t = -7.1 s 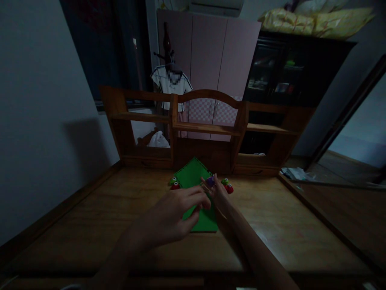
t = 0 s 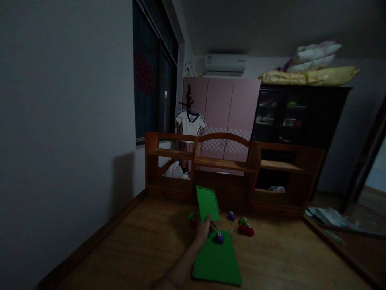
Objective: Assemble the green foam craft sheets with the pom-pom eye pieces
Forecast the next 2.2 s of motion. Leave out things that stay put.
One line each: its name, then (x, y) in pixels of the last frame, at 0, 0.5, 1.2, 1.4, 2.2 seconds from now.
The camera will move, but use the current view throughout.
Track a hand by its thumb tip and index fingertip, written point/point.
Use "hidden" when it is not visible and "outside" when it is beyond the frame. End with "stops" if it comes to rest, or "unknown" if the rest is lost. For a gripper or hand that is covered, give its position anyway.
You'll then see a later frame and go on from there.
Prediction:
purple pom-pom eye piece: (219, 238) (219, 238) (219, 238) (219, 238) (226, 217)

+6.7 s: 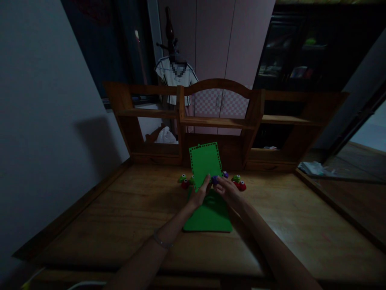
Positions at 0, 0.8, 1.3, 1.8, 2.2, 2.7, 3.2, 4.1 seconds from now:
green foam sheet with perforated edges: (206, 164) (205, 165) (205, 166) (205, 166) (205, 165) (206, 166) (198, 163) hidden
left hand: (210, 176)/(212, 175) (210, 176)/(213, 179) (210, 176)/(213, 179) (211, 177)/(212, 189) (210, 177)/(211, 191) (211, 177)/(211, 192) (204, 172)/(207, 187) unknown

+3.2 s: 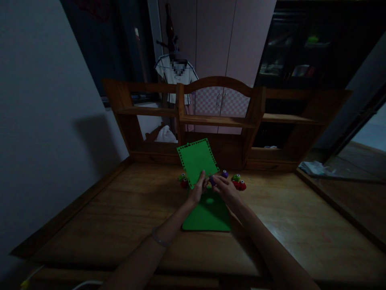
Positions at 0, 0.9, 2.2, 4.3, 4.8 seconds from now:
right hand: (215, 179)/(212, 178) (221, 174)/(216, 180) (220, 175)/(214, 182) (215, 180)/(215, 177) (215, 181)/(215, 177)

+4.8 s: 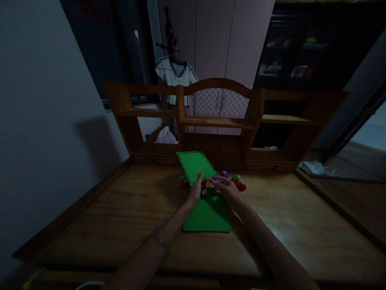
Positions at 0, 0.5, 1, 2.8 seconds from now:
left hand: (201, 172)/(207, 186) (209, 176)/(209, 188) (211, 177)/(210, 188) unknown

